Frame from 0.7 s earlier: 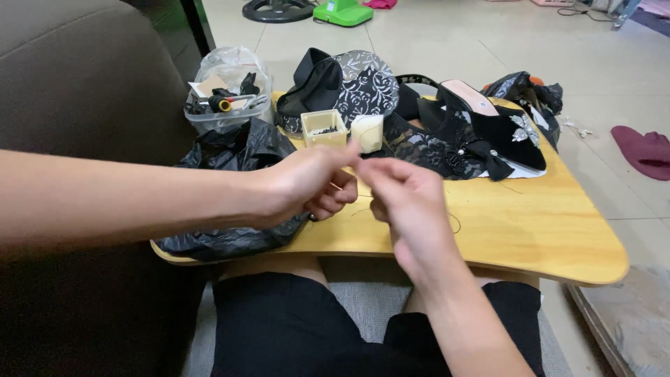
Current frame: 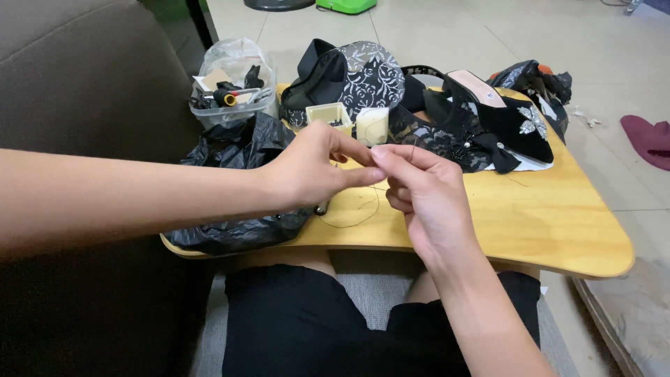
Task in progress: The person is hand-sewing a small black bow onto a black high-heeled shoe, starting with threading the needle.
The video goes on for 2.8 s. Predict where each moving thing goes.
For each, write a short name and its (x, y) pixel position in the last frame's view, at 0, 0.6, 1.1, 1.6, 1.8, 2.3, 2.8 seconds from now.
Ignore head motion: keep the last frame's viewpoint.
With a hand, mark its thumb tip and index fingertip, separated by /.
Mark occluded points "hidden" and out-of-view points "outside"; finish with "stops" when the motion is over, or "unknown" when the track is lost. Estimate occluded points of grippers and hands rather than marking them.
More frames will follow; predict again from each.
black thread with sewing needle: (364, 199) (363, 213) (383, 196) (361, 176) (352, 201) (410, 201) (385, 211)
left hand: (372, 178)/(377, 170) (365, 163)/(372, 163) (362, 143)/(366, 162) (341, 188)/(305, 184) (313, 209)/(287, 182) (270, 119)/(275, 108) (385, 192)/(373, 198)
right hand: (377, 152)/(374, 148) (363, 148)/(341, 151) (384, 161)/(376, 178) (383, 161)/(378, 126) (375, 198)/(393, 209) (439, 156)/(439, 175) (392, 159)/(389, 182)

